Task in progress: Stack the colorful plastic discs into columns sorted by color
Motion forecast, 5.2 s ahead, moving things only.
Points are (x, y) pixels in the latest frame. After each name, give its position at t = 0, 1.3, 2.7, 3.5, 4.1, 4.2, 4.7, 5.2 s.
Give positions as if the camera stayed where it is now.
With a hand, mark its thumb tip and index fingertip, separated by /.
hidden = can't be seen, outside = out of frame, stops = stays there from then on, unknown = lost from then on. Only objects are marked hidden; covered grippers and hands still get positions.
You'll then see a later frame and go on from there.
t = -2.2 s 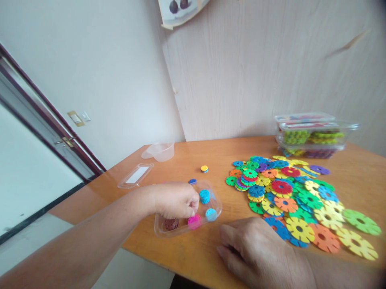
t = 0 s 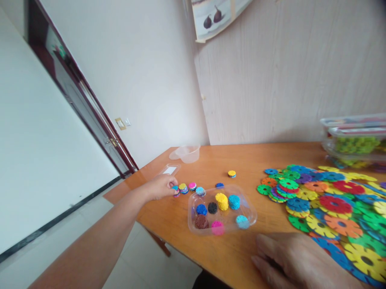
turquoise plastic disc: (175, 188) (235, 197) (233, 196) hidden hidden hidden hidden hidden
turquoise plastic disc: hidden (176, 187) (174, 187) (233, 194) stops
left hand: (181, 194)/(178, 191) (235, 201)/(234, 199) (181, 193)/(179, 190) (232, 198)/(234, 195) (239, 200)/(234, 197) (239, 201)/(233, 198) (233, 195)/(228, 201) (228, 200)/(230, 204)

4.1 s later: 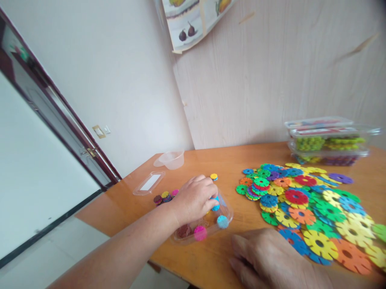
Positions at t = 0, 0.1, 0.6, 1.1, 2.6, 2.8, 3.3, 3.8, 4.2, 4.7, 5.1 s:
left hand: (219, 204)/(214, 201) (219, 204)/(214, 202) (212, 199)/(209, 206) (208, 206)/(210, 209) (143, 200)/(139, 201) (143, 200)/(140, 201) stops
right hand: (244, 262)/(246, 272) (245, 262)/(248, 272) (244, 264)/(248, 273) (244, 264)/(248, 273) (239, 263)/(251, 278) (234, 256)/(244, 271) (206, 204)/(200, 204) (203, 202)/(197, 206) (205, 202)/(200, 206) (208, 204)/(201, 203) (194, 192)/(192, 192)

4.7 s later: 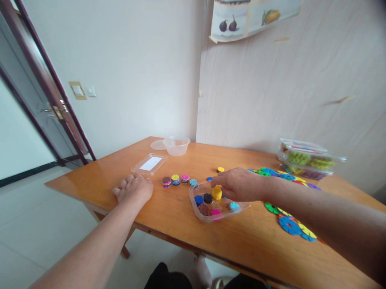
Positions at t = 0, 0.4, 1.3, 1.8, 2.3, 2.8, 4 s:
yellow plastic disc: (175, 177) (175, 177) (176, 176) (212, 175) (218, 187) stops
right hand: (224, 190)/(214, 189) (213, 177)/(208, 178) (178, 182)/(176, 175) (214, 181)/(212, 174) (222, 190)/(221, 182) (224, 193)/(226, 188) (220, 172)/(221, 169)

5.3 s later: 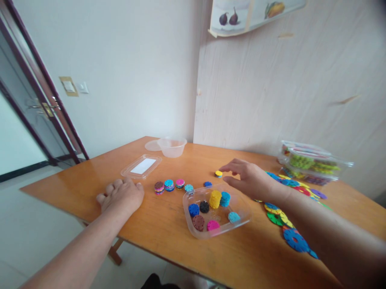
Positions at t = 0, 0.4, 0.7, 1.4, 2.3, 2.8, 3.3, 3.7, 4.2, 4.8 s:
yellow plastic disc: (218, 173) (218, 173) (218, 172) (216, 192) (216, 194) (216, 194) hidden hidden hidden hidden
yellow plastic disc: hidden hidden hidden (217, 173) (218, 173) (218, 178) (214, 194) stops
right hand: (226, 179)/(219, 172) (222, 176)/(221, 171) (220, 174)/(221, 172) (222, 195)/(217, 188) (220, 176)/(220, 173) (221, 181)/(218, 176) (222, 195)/(216, 188) (220, 197)/(215, 193) (228, 169)/(226, 168) (219, 176)/(218, 174)

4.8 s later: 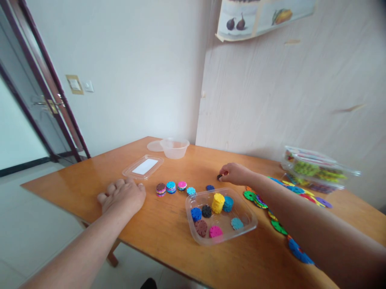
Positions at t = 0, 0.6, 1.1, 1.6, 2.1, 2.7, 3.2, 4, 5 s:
black plastic disc: (220, 176) (209, 196) (206, 210) stops
brown plastic disc: hidden hidden hidden (220, 177) (220, 177) (211, 200) (203, 226) (203, 226) hidden
brown plastic disc: hidden hidden hidden hidden hidden hidden hidden (223, 172) (202, 222)
right hand: (222, 180)/(221, 178) (216, 203)/(207, 194) (214, 211)/(201, 203) (222, 176)/(223, 173) (220, 180)/(221, 178) (218, 206)/(210, 199) (219, 187)/(216, 182) (223, 177)/(223, 175) (226, 178)/(223, 176)

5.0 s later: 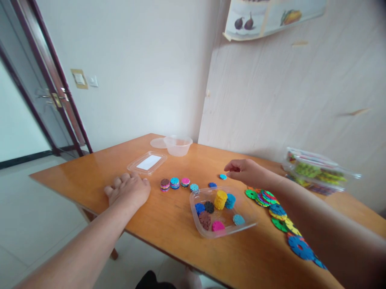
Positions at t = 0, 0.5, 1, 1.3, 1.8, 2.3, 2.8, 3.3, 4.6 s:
turquoise plastic disc: (223, 177) (222, 175) (226, 175) (231, 192) (230, 197) stops
brown plastic disc: hidden hidden (222, 176) (222, 176) (222, 176) (222, 176) (214, 195) (205, 220) (205, 220)
right hand: (228, 176)/(226, 174) (223, 179)/(223, 176) (229, 179)/(225, 174) (238, 196)/(228, 188) (237, 178)/(231, 172) (223, 181)/(222, 179) (221, 200)/(212, 196) (220, 211)/(209, 219) (225, 177)/(227, 178)

